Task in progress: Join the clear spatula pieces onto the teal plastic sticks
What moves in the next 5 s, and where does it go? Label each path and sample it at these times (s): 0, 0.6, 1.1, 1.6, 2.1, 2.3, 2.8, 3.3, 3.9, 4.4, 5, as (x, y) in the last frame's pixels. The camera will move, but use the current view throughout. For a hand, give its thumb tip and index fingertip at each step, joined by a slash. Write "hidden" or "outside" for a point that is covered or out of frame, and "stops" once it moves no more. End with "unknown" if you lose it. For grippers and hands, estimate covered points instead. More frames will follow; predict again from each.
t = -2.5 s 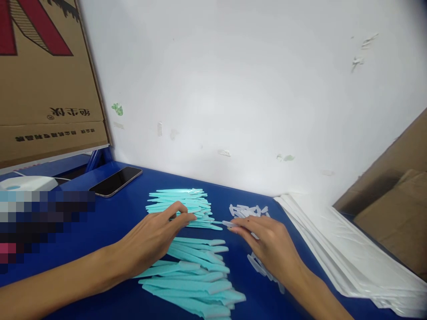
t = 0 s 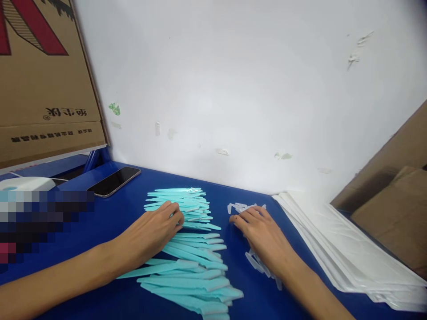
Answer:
clear spatula piece: hidden (223, 216) (219, 227) (213, 230) (211, 230) (211, 230) (211, 230) (211, 230) (211, 230) (211, 230) hidden
teal plastic stick: hidden hidden hidden hidden (192, 224) (193, 224) (193, 224) (196, 219) (199, 217) (199, 220) (193, 229)
clear spatula piece: hidden hidden hidden hidden hidden hidden (232, 221) (230, 221) (230, 221) (230, 223) (216, 228)
left hand: (176, 224)/(176, 228) (182, 221)/(182, 229) (186, 226)/(188, 228) (188, 230)/(192, 233) (182, 228)/(187, 233) (179, 224)/(186, 228) (179, 222)/(178, 230) (179, 215)/(186, 216) (175, 214)/(190, 212) (171, 216)/(192, 217) (178, 229)/(193, 232)
right hand: (250, 228)/(232, 223) (234, 226)/(219, 216) (228, 234)/(215, 227) (223, 237)/(212, 226) (241, 221)/(235, 220) (243, 222)/(235, 223) (248, 229)/(232, 225) (236, 222)/(229, 220) (233, 224)/(229, 218) (231, 224)/(230, 222) (227, 229)/(217, 225)

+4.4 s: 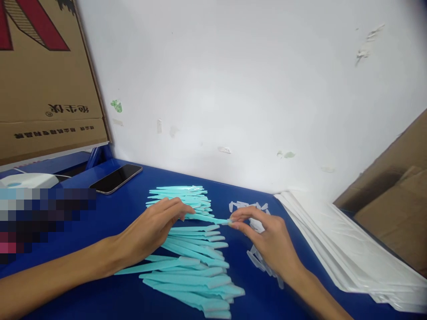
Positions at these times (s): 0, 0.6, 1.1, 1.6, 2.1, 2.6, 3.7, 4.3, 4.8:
teal plastic stick: (200, 218) (194, 227) (192, 228) (194, 227) (194, 227) (194, 227) (194, 227) hidden hidden
clear spatula piece: (232, 221) (217, 226) (216, 229) (218, 228) (218, 228) (218, 228) hidden hidden hidden
teal plastic stick: hidden hidden hidden hidden hidden (188, 214) (187, 217) (194, 228) (195, 230)
clear spatula piece: hidden hidden hidden hidden (228, 223) (226, 224) (224, 229) (219, 234) (220, 232)
left hand: (173, 214)/(194, 215) (179, 227)/(194, 230) (186, 226)/(193, 227) (179, 214)/(185, 205) (179, 211)/(182, 212) (181, 210)/(182, 213) (180, 216)/(199, 207) (181, 234)/(208, 226) (178, 233)/(209, 226)
right hand: (233, 222)/(232, 220) (228, 227)/(218, 223) (226, 231)/(213, 226) (231, 227)/(228, 205) (231, 228)/(223, 221) (236, 228)/(224, 226) (230, 231)/(226, 231) (227, 235)/(223, 236) (227, 233)/(225, 236)

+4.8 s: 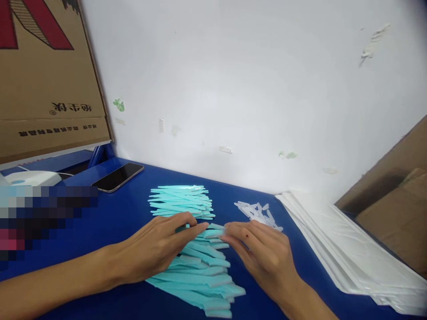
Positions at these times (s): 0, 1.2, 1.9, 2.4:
left hand: (180, 232)/(210, 225) (182, 214)/(190, 212) (181, 209)/(181, 214) (176, 217)/(192, 213)
right hand: (229, 232)/(226, 235) (219, 238)/(213, 236) (249, 218)/(242, 214) (237, 221)/(229, 216)

